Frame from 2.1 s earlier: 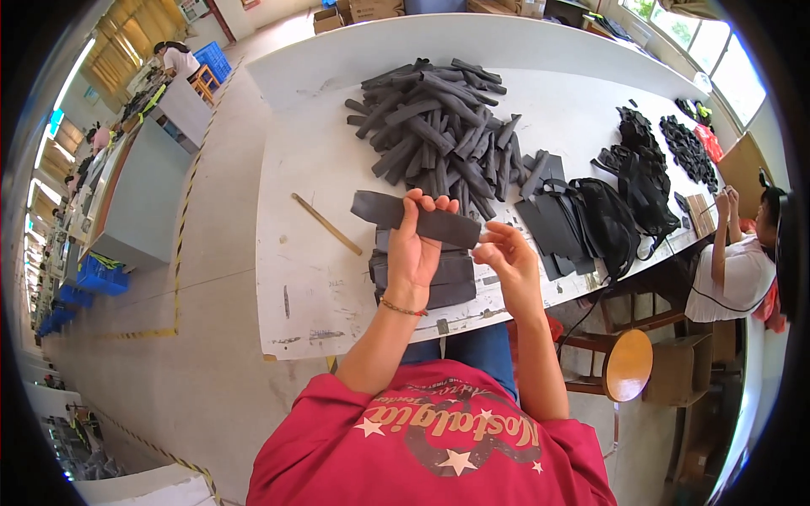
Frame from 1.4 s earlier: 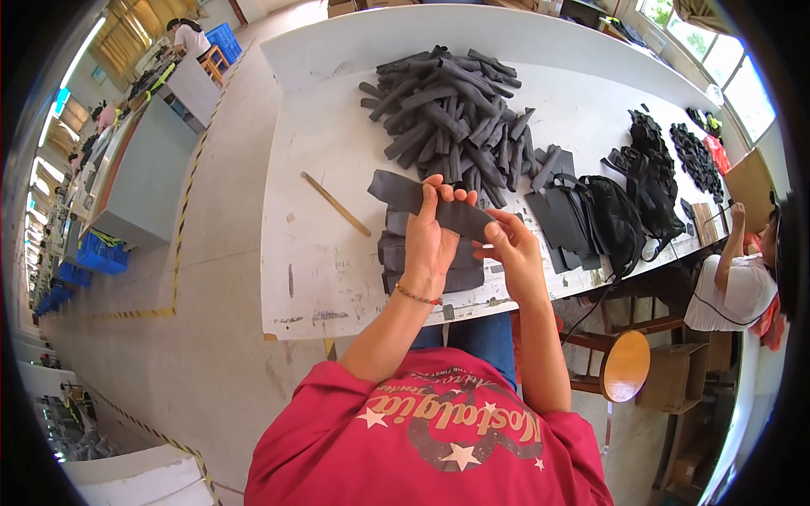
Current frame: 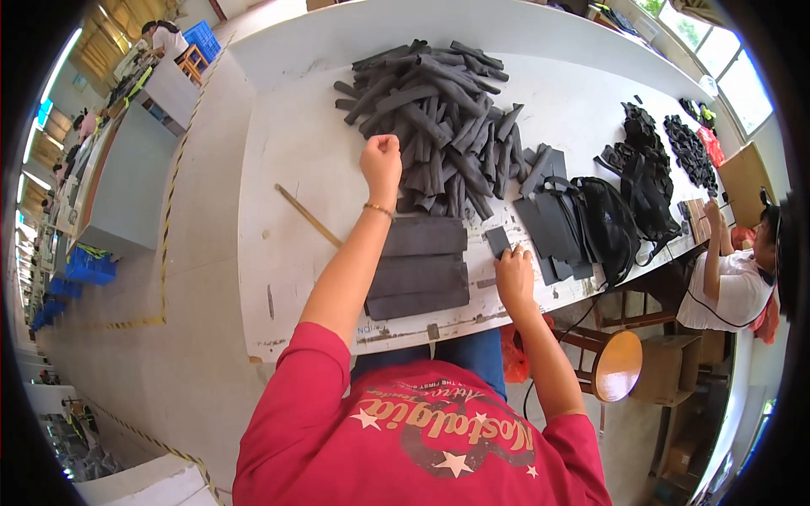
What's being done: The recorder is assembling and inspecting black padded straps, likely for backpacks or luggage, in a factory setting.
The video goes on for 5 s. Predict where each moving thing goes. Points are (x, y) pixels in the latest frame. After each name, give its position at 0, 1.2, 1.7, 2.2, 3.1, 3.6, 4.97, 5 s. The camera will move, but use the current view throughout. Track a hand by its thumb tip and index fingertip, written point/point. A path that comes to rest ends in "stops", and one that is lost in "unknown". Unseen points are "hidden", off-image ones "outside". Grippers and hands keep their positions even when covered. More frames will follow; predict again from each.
dark gray fabric sleeve: (383, 128) (439, 171) (439, 195) (425, 193) (416, 191) (426, 196) (382, 198) (382, 194)
flat black padding strip: (501, 247) (511, 239) (512, 244) (502, 245) (503, 251) (515, 248) (450, 244) (451, 243)
left hand: (397, 137)/(398, 142) (433, 183)/(420, 177) (454, 195)/(454, 193) (449, 196)/(448, 193) (424, 181)/(431, 188) (440, 190)/(449, 196) (434, 208)/(456, 209) (434, 207)/(454, 207)
right hand: (499, 263)/(509, 257) (486, 227)/(489, 230) (489, 232)/(489, 227) (479, 234)/(476, 234) (488, 267)/(498, 239) (498, 246)/(499, 234) (460, 265)/(468, 254) (463, 267)/(471, 255)

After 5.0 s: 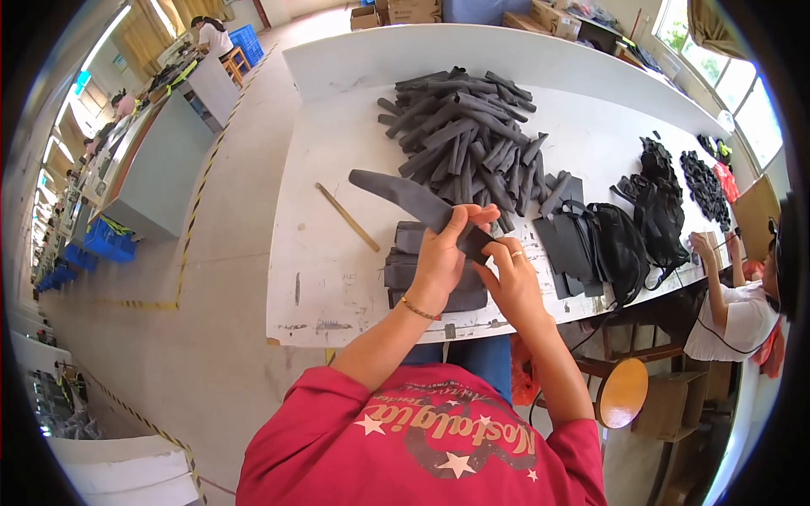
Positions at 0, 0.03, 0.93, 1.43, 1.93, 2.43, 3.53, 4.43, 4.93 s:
dark gray fabric sleeve: (415, 200) (416, 197) (428, 206) (427, 205) (459, 230) (460, 232) (461, 246) stops
flat black padding strip: (473, 240) (474, 240) (444, 217) hidden hidden hidden hidden hidden hidden
dark gray fabric sleeve: hidden hidden hidden hidden hidden hidden (418, 110) (477, 195) (454, 188)
flat black padding strip: hidden hidden hidden hidden hidden hidden (551, 240) (544, 259) (522, 266)
left hand: (462, 207)/(481, 210) (462, 206)/(480, 209) (467, 208)/(489, 211) (444, 189)/(473, 181) (426, 207)/(435, 201) (424, 202)/(437, 195) (435, 115)/(434, 112) (480, 190)/(479, 181) (461, 191)/(474, 191)
right hand: (481, 262)/(489, 250) (484, 264)/(492, 252) (485, 251)/(492, 252) (486, 240)/(499, 241) (503, 248)/(508, 242) (516, 238)/(507, 235) (552, 246)/(558, 245) (533, 270)/(551, 263) (511, 280)/(524, 251)

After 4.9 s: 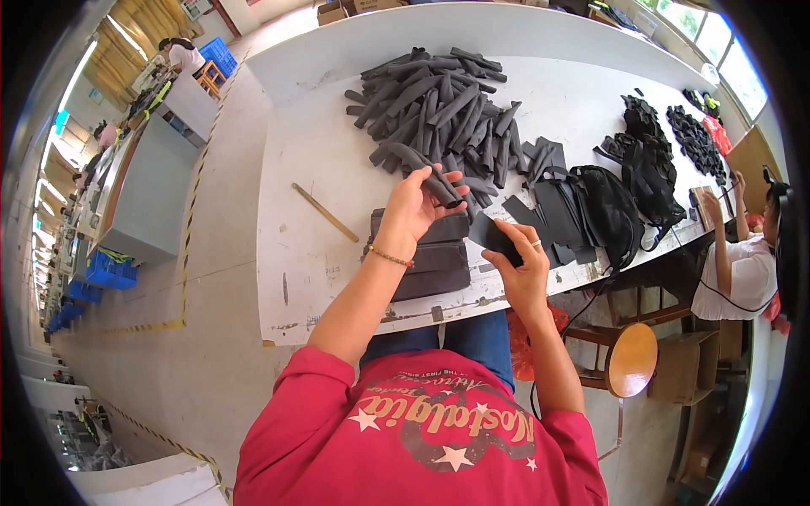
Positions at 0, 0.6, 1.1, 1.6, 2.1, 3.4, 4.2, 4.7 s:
dark gray fabric sleeve: (420, 168) (429, 164) (418, 168) (412, 160) (387, 190) (372, 183) (391, 195) (390, 199)
flat black padding strip: (499, 239) (499, 227) (503, 217) (486, 209) (456, 224) (442, 217) hidden hidden
left hand: (428, 171)/(442, 168) (444, 164)/(447, 166) (442, 170)/(444, 171) (459, 185)/(451, 170) (443, 185)/(456, 184) (421, 186)/(437, 182) (404, 182)/(425, 174) (401, 183)/(422, 171)
right hand: (489, 255)/(499, 223) (482, 229)/(484, 211) (490, 221)/(494, 200) (481, 220)/(488, 191) (467, 243)/(475, 226) (455, 243)/(460, 231) (459, 239)/(464, 233) (451, 231)/(458, 225)

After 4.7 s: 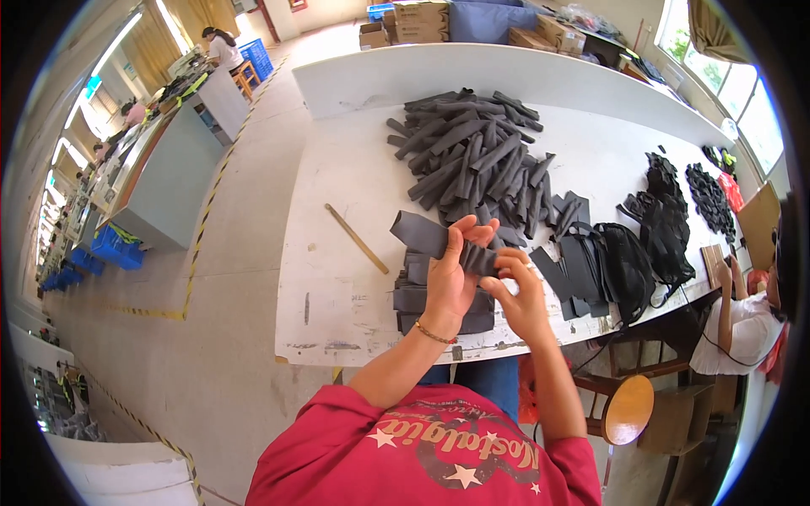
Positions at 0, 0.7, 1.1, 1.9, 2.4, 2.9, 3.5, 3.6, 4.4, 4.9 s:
dark gray fabric sleeve: (444, 243) (478, 269) (473, 264) (456, 273) (450, 270) (472, 271) (472, 271) (472, 271) hidden hidden
dark gray fabric sleeve: hidden (494, 234) (494, 234) (494, 234) (494, 234) (494, 225) (468, 245) (458, 236) (463, 250) (455, 247)
flat black padding strip: (549, 272) (549, 272) (549, 272) (549, 272) (549, 272) (542, 268) (549, 281) (530, 292) (541, 297) (546, 299)
left hand: (451, 226)/(470, 217) (433, 242)/(441, 235) (436, 241)/(442, 228) (420, 248)/(429, 243) (425, 242)/(420, 238) (490, 229)/(479, 230) (461, 247)/(466, 228) (457, 243)/(457, 228) (468, 248)/(479, 246) (469, 251)/(474, 240)
right hand: (489, 278)/(497, 274) (514, 283)/(520, 281) (512, 282)/(513, 277) (509, 276)/(514, 281) (502, 275)/(514, 270) (541, 282)/(543, 275) (536, 288)/(552, 278) (514, 305)/(529, 298) (517, 298)/(516, 283) (514, 293)/(517, 274)

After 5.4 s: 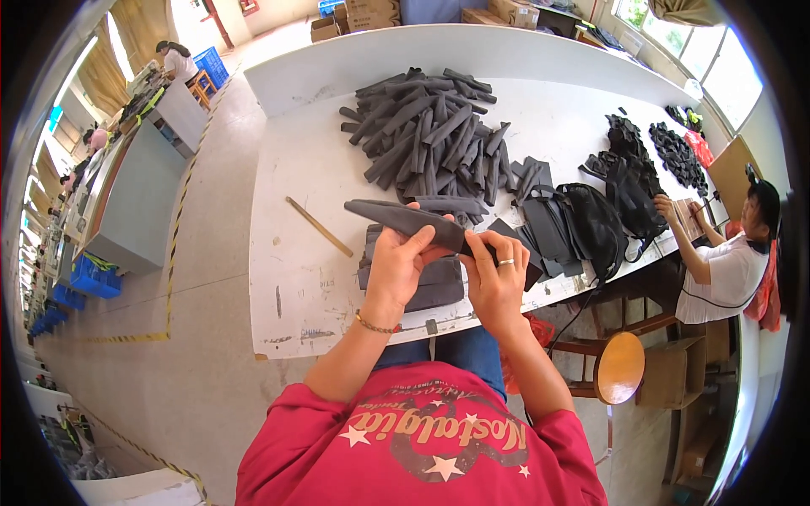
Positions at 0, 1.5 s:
dark gray fabric sleeve: (406, 221) (359, 228)
flat black padding strip: (496, 256) (412, 255)
left hand: (428, 224)/(425, 205) (396, 218)/(415, 214)
right hand: (468, 258)/(472, 233) (447, 277)/(450, 263)

